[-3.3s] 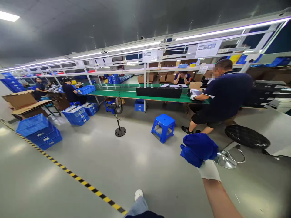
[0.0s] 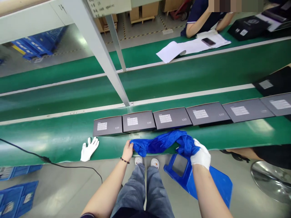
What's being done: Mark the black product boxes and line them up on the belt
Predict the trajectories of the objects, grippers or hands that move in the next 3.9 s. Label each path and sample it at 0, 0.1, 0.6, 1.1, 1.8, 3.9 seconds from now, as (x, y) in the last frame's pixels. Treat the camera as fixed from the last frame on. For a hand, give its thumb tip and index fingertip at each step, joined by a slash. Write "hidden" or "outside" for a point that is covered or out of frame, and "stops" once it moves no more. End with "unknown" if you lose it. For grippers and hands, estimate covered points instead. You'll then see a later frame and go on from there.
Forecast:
blue cloth: (165, 142) (163, 142) (152, 145) (145, 152) (146, 147) (175, 168)
white glove: hidden hidden hidden (100, 166) (75, 150) (75, 150)
left hand: (133, 140)/(134, 143) (136, 141)/(136, 143) (141, 152)/(139, 144) (72, 164)/(74, 170) (144, 151)/(139, 141) (171, 151)/(173, 154)
right hand: (187, 139)/(185, 138) (182, 143)/(179, 139) unknown

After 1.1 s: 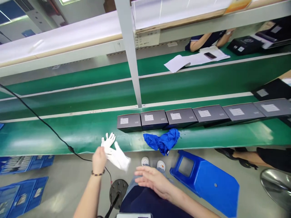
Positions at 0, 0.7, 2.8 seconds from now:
blue cloth: (162, 141) (161, 140) (186, 154)
white glove: (118, 157) (96, 143) (96, 143)
left hand: (104, 148)/(106, 152) (157, 145)/(152, 137) (181, 144)/(182, 148)
right hand: (143, 169)/(138, 168) (170, 145)/(168, 141) (178, 155)/(183, 150)

